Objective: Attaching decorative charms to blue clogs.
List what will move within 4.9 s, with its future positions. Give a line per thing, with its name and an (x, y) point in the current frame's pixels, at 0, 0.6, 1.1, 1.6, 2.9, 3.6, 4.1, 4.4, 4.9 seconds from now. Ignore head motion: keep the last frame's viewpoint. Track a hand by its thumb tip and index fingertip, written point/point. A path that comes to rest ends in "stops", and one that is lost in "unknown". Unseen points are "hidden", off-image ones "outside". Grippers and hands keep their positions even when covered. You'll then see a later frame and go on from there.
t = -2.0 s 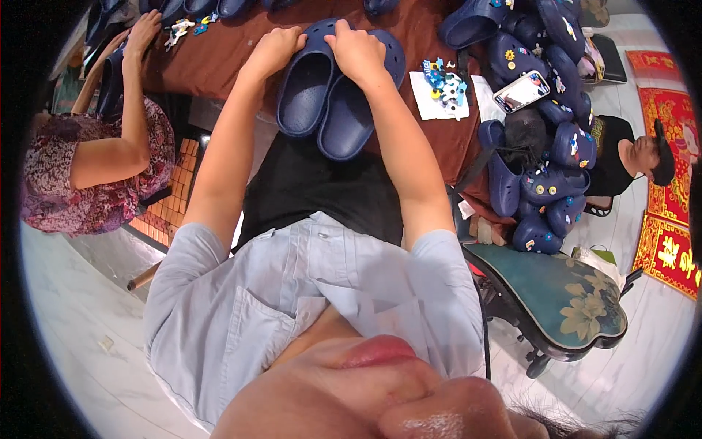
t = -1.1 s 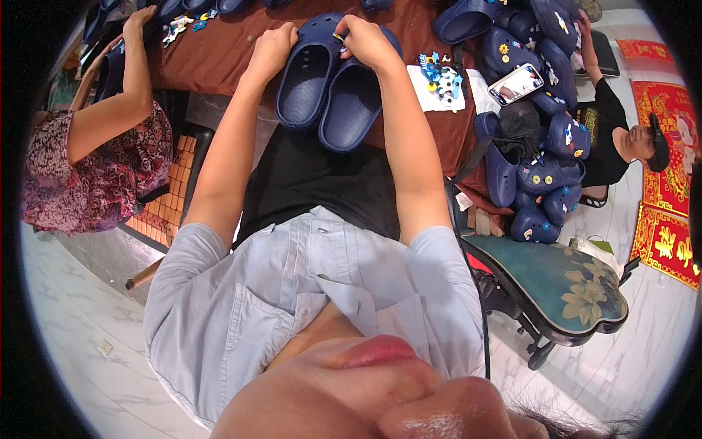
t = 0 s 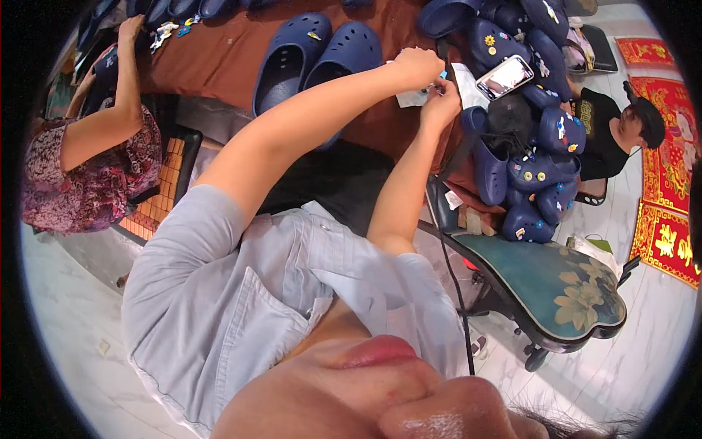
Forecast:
small yellow and blue charm: (314, 35) (315, 34) (315, 33) (312, 34) (427, 66) hidden hidden hidden hidden
left hand: (429, 78)/(428, 72) (347, 51)/(349, 38) (325, 70)/(316, 36) (320, 72)/(317, 35) (319, 69)/(313, 37) (316, 65)/(311, 36) (321, 62)/(313, 33) stops
right hand: (432, 88)/(437, 82) (425, 66)/(431, 60) (316, 34)/(321, 29) (315, 36)/(321, 31) (421, 73)/(431, 69) (440, 99)/(445, 100) (429, 108)/(431, 110) stops

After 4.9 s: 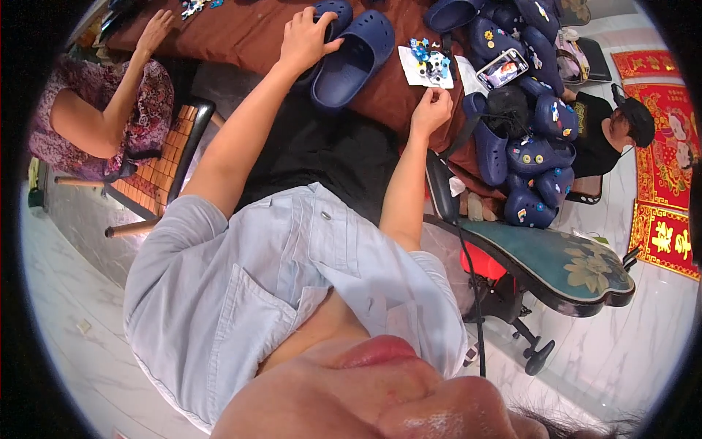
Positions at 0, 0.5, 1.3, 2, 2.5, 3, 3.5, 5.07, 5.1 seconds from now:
blue and white lettered charm: hidden hidden hidden (403, 37) (402, 39) (413, 34) (343, 25) (334, 7) (334, 7)
left hand: (339, 40)/(337, 16) (338, 42)/(335, 17) (333, 47)/(332, 18) (364, 50)/(370, 33) (367, 65)/(374, 51) (368, 64)/(362, 57) (344, 43)/(343, 32) (329, 10)/(329, 9) (329, 10)/(329, 9)
right hand: (431, 90)/(433, 92) (430, 92)/(431, 95) (417, 57)/(425, 51) (437, 56)/(450, 58) (403, 53)/(411, 45) (409, 46)/(414, 46) (349, 43)/(352, 36) (333, 66)/(338, 55) (333, 67)/(338, 56)

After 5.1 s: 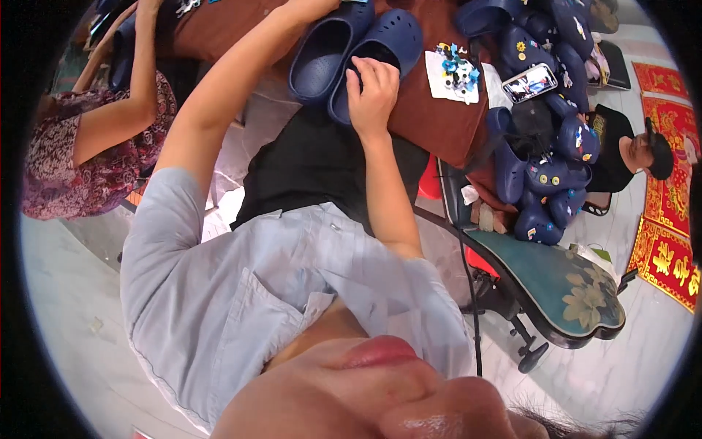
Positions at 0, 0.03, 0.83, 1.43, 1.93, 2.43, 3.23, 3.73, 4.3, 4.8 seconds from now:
left hand: (347, 3)/(347, 2) (347, 3)/(346, 2) (333, 8)/(333, 6) (342, 1)/outside (363, 50)/(373, 32) (361, 49)/(372, 33) stops
right hand: (351, 74)/(357, 61) (352, 74)/(357, 62) (342, 81)/(345, 73) (391, 80)/(394, 72) (445, 93)/(454, 85) (447, 83)/(458, 73) (465, 84)/(470, 84) (472, 87)/(477, 86) (473, 69)/(479, 66) (480, 72)/(484, 73)

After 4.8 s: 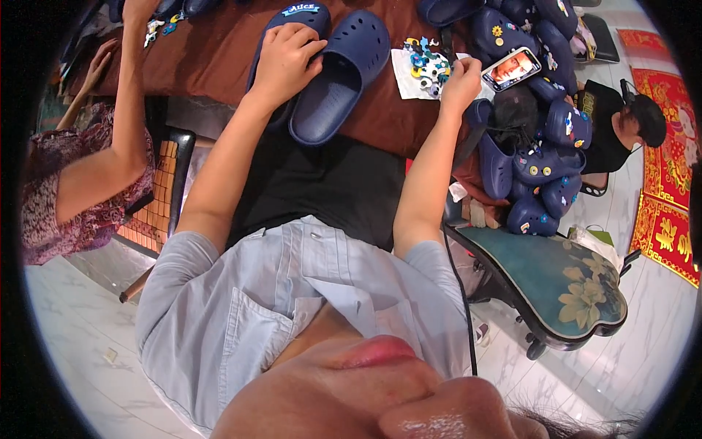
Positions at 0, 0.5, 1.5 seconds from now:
light blue oblong charm: hidden (443, 61) (394, 35)
right hand: (456, 63)/(461, 64) (443, 64)/(452, 60) (401, 42)/(408, 41)

